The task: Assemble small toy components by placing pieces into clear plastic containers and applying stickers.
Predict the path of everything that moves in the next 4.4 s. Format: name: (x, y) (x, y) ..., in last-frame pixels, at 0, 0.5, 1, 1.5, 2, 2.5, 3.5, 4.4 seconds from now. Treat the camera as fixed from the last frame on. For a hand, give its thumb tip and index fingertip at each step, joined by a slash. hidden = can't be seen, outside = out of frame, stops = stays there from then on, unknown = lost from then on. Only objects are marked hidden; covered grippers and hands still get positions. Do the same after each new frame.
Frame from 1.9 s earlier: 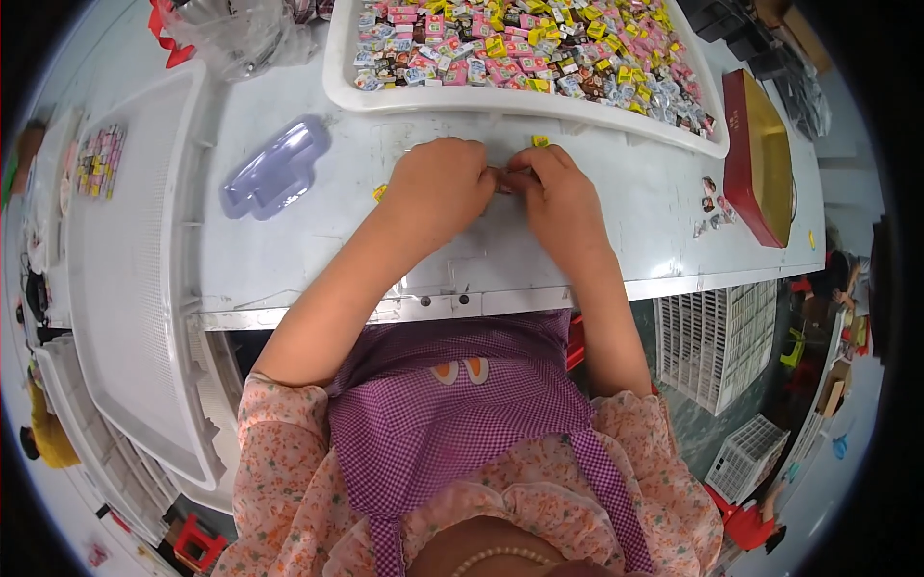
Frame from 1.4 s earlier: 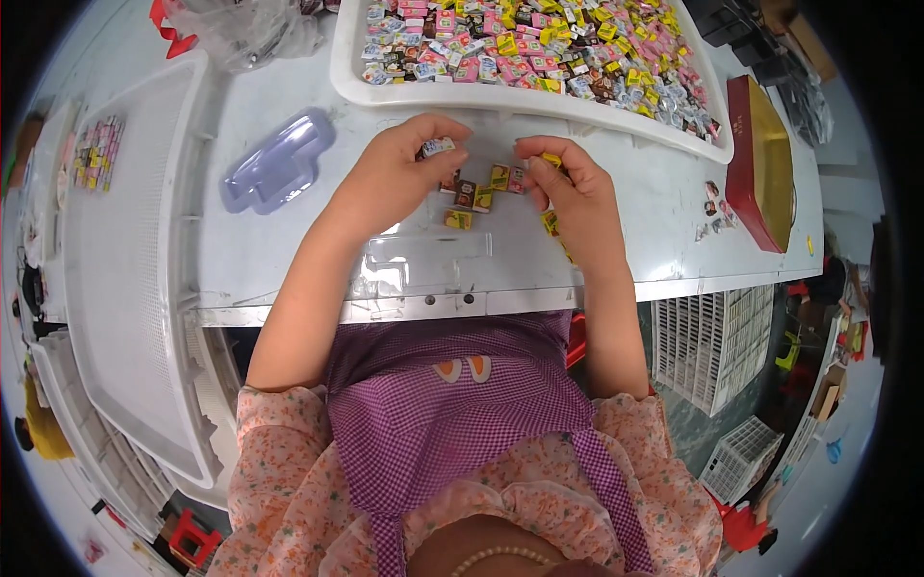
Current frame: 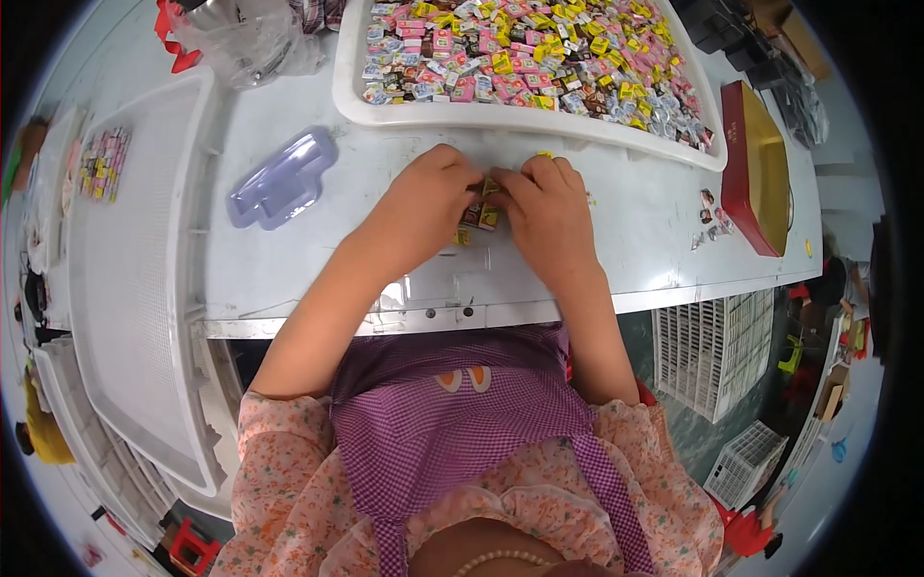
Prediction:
clear plastic blister tray: (482, 206) (482, 206) (484, 206) (480, 200) (469, 194) (457, 198) (476, 195) (476, 195)
small white eraser: hidden hidden hidden (420, 174) (432, 161) (436, 166) (446, 175) (446, 175)
left hand: (464, 195)/(477, 176) (459, 203)/(459, 192) (455, 214)/(475, 194) (436, 193)/(449, 158) (439, 170)/(441, 157) (428, 188)/(442, 170) (406, 221)/(400, 188) (422, 228)/(425, 190)
right hand: (505, 199)/(498, 175) (503, 199)/(495, 176) (508, 198)/(496, 180) (528, 197)/(528, 151) (475, 189)/(463, 147) (465, 199)/(449, 138) (617, 167)/(625, 142) (505, 175)/(494, 160)

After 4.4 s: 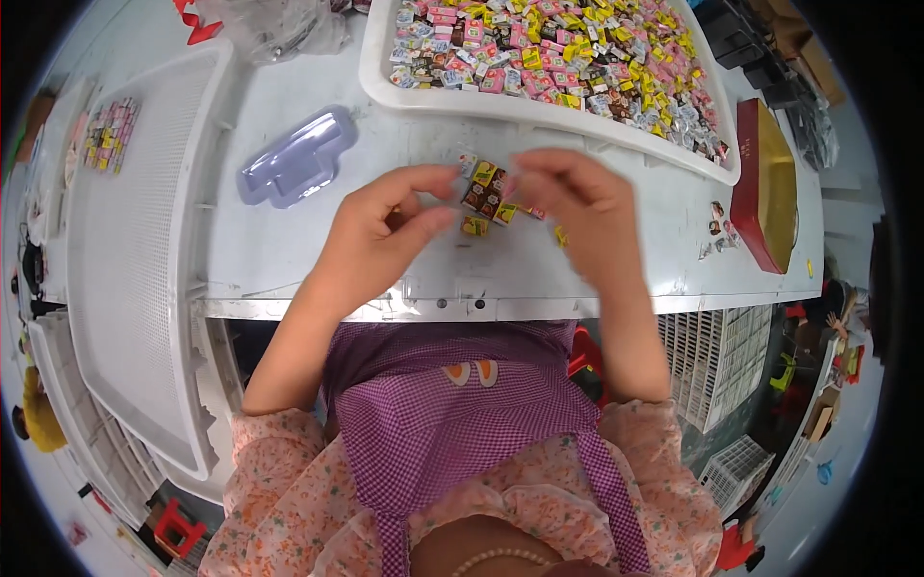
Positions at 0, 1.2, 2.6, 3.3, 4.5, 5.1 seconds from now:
left hand: (440, 217)/(446, 179) (446, 160)/(447, 151) (431, 216)/(456, 186) (423, 198)/(434, 180) (447, 189)/(450, 146) (459, 213)/(468, 164)
right hand: (529, 170)/(520, 154) (490, 203)/(492, 171) (492, 248)/(488, 213) (477, 236)/(474, 218) (552, 224)/(545, 210) (524, 226)/(529, 185)

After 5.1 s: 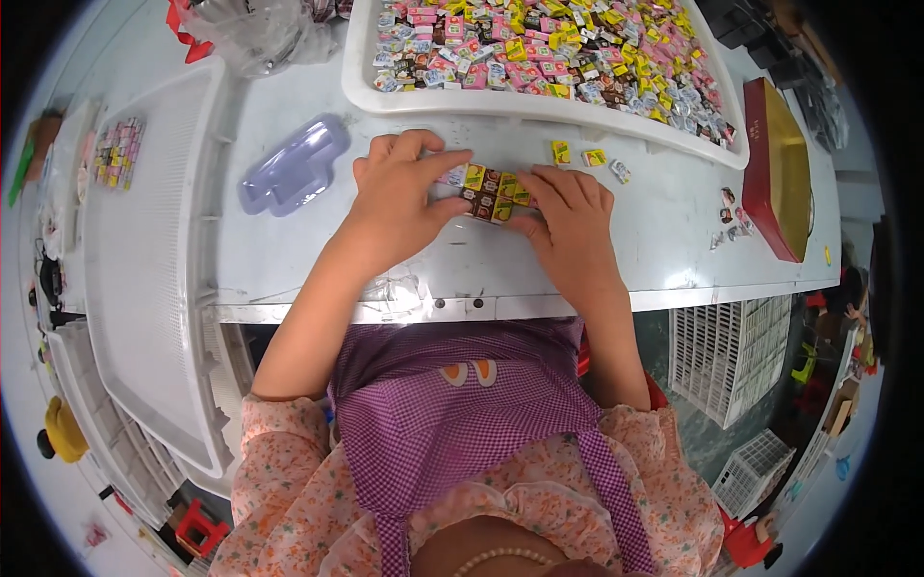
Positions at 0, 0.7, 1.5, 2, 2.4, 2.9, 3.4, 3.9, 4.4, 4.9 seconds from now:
clear plastic blister tray: (489, 189) (511, 191) (228, 146) (369, 297) (388, 309) (385, 204) (307, 187) (110, 160) (111, 154) (109, 152)
small white eraser: (455, 176) (331, 169) (195, 179) (329, 281) (348, 281) (389, 154) (320, 144) hidden hidden hidden
small pink eraser: hidden hidden (191, 196) (306, 281) (323, 273) (388, 135) (327, 125) hidden hidden hidden
left hand: (455, 210)/(461, 161) (471, 178)/(474, 120) (179, 186)/(185, 175) (315, 269)/(328, 253) (340, 261)/(357, 240) (361, 279)/(365, 258) (258, 262)/(262, 247) (106, 193)/(112, 189) (112, 173)/(114, 174) (120, 185)/(122, 177)
right hand: (523, 220)/(525, 178) (539, 221)/(534, 158) (545, 218)/(545, 203) (389, 270)/(375, 256) (387, 258)/(369, 278) (422, 183)/(390, 188) (363, 192)/(347, 174) (480, 219)/(471, 183) stops

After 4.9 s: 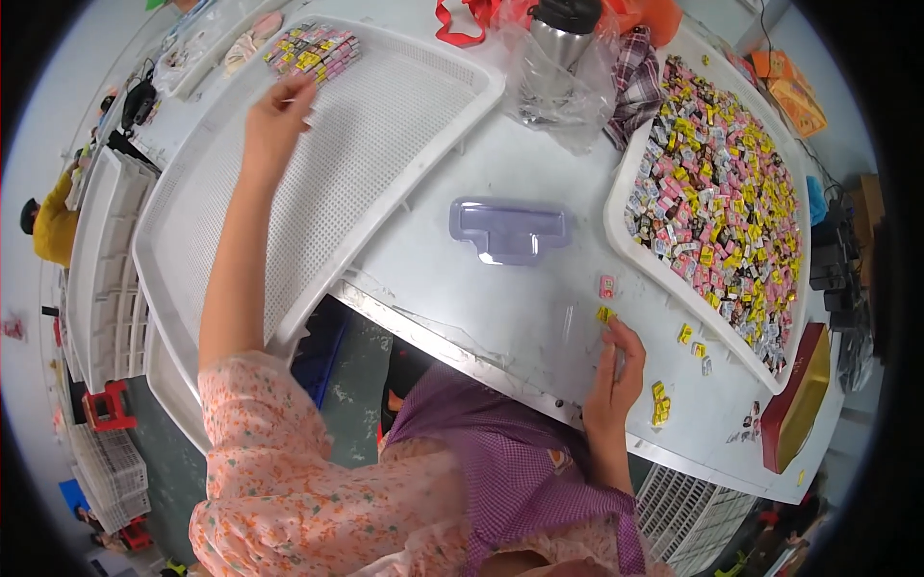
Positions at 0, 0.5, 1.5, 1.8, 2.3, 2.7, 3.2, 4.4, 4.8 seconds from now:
stack of bluish clear plastic trays: (510, 229) (523, 223) (481, 207) stops
clear plastic blister tray: (575, 346) (569, 340) (582, 347) (609, 364) (602, 372) (625, 381) hidden (607, 371) (605, 378)
small yellow eraser: (658, 391) (658, 391) (658, 391) (658, 391) (658, 391) (652, 396) (656, 411) (615, 361) (617, 368)
small yellow eraser: (663, 405) (663, 405) (663, 405) (663, 405) (663, 405) (648, 420) (661, 419) (632, 389) (631, 394)
left hand: (315, 91)/(316, 84) (514, 268)/(520, 211) (563, 329)/(588, 306) (569, 361)/(600, 356) (560, 401)/(583, 383) (618, 396)/(646, 384) (635, 397)/(647, 400) (596, 366)/(613, 354) (601, 380)/(616, 371)
right hand: (607, 351)/(616, 323) (599, 344)/(612, 319) (597, 375)/(599, 355) (637, 393)/(652, 376) (634, 399)/(667, 378) (620, 416)/(658, 397) (640, 422)/(660, 408) (613, 397)/(630, 378) (611, 401)/(631, 384)

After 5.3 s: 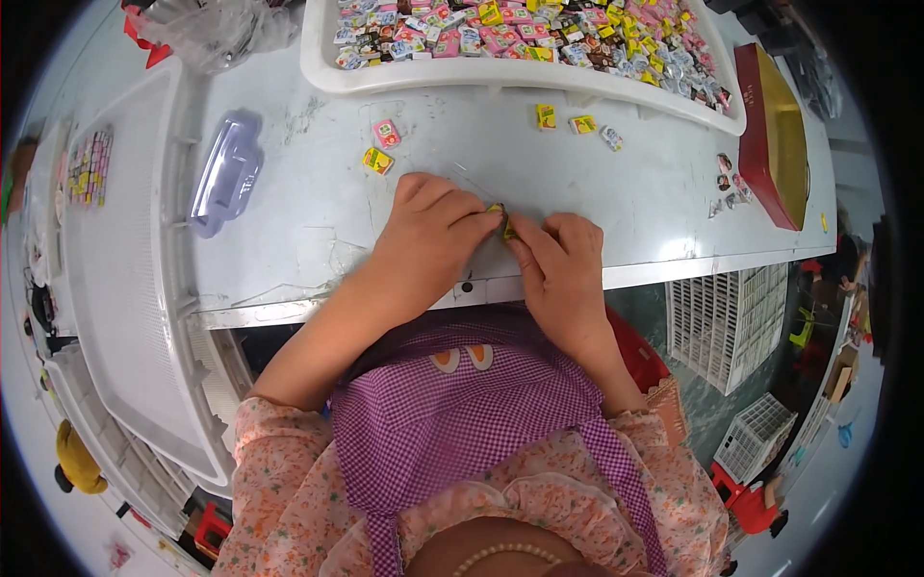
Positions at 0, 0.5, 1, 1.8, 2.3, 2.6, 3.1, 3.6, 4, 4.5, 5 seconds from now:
clear plastic blister tray: (484, 231) (465, 214) (447, 199) (437, 197) (438, 197) (450, 194) (464, 189) (440, 197) stops
small yellow eraser: (495, 212) (468, 183) (468, 183) (468, 183) (468, 183) (468, 182) (481, 178) stops
small yellow eraser: (511, 228) (496, 179) (496, 179) (496, 179) (496, 179) (493, 177) (496, 175) (499, 182) stops
small yellow eraser: hidden (550, 236) (479, 238) (468, 221) (469, 223) (470, 221) (470, 217) stops
handful of small dark and yellow erasers: hidden hidden hidden hidden hidden hidden hidden hidden hidden outside (600, 4)
left hand: (467, 239)/(491, 221) (441, 224)/(470, 202) (416, 250)/(432, 220) (410, 253)/(427, 238) (414, 246)/(427, 232) (455, 232)/(464, 192) (457, 222)/(476, 191) (431, 112)/(438, 46) (479, 20)/outside outside outside
right hand: (516, 247)/(516, 220) (534, 252)/(535, 220) (472, 249)/(481, 230) (475, 229)/(473, 204) (478, 237)/(469, 206) (480, 248)/(474, 206) (481, 248)/(478, 212) (576, 107)/(607, 54) (543, 11)/outside outside (576, 0)/(586, 2)

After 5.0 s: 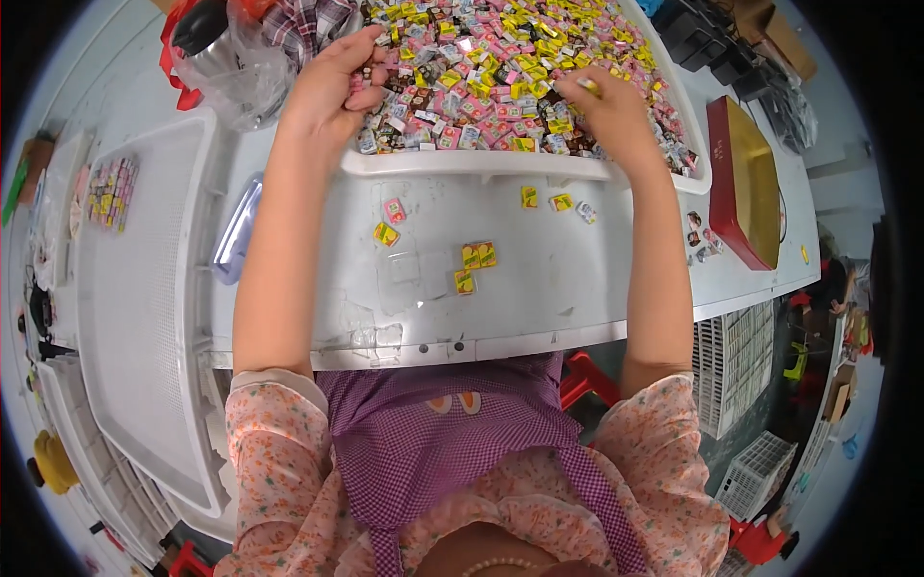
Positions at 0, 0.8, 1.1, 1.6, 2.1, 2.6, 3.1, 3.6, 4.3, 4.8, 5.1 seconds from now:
handful of small dark and yellow erasers: (582, 87) (598, 104) (603, 107) (541, 240) (518, 244) (517, 246) (567, 251) (563, 268) hidden hidden hidden
handful of pink, yellow and brown erasers: (361, 81) (385, 67) (427, 240) (405, 241) (383, 243) (392, 257) (402, 271) (367, 247) (362, 252) (382, 247) (403, 243)
left hand: (369, 37)/(382, 31) (417, 73)/(413, 78) (443, 252)/(445, 238) (460, 254)/(459, 251) (411, 242)/(420, 222) (437, 295)/(440, 272) (418, 274)/(433, 248) (345, 207)/(380, 191) (367, 243)/(373, 209) (406, 245)/(404, 221) (421, 248)/(417, 223)
right hand: (561, 86)/(570, 85) (580, 95)/(577, 89) (594, 100)/(583, 99) (533, 230)/(526, 224) (509, 235)/(502, 228) (509, 239)/(502, 230) (593, 218)/(566, 218) (581, 218)/(561, 222) (518, 113)/(515, 100) (467, 267)/(448, 258) (470, 272)/(455, 261)

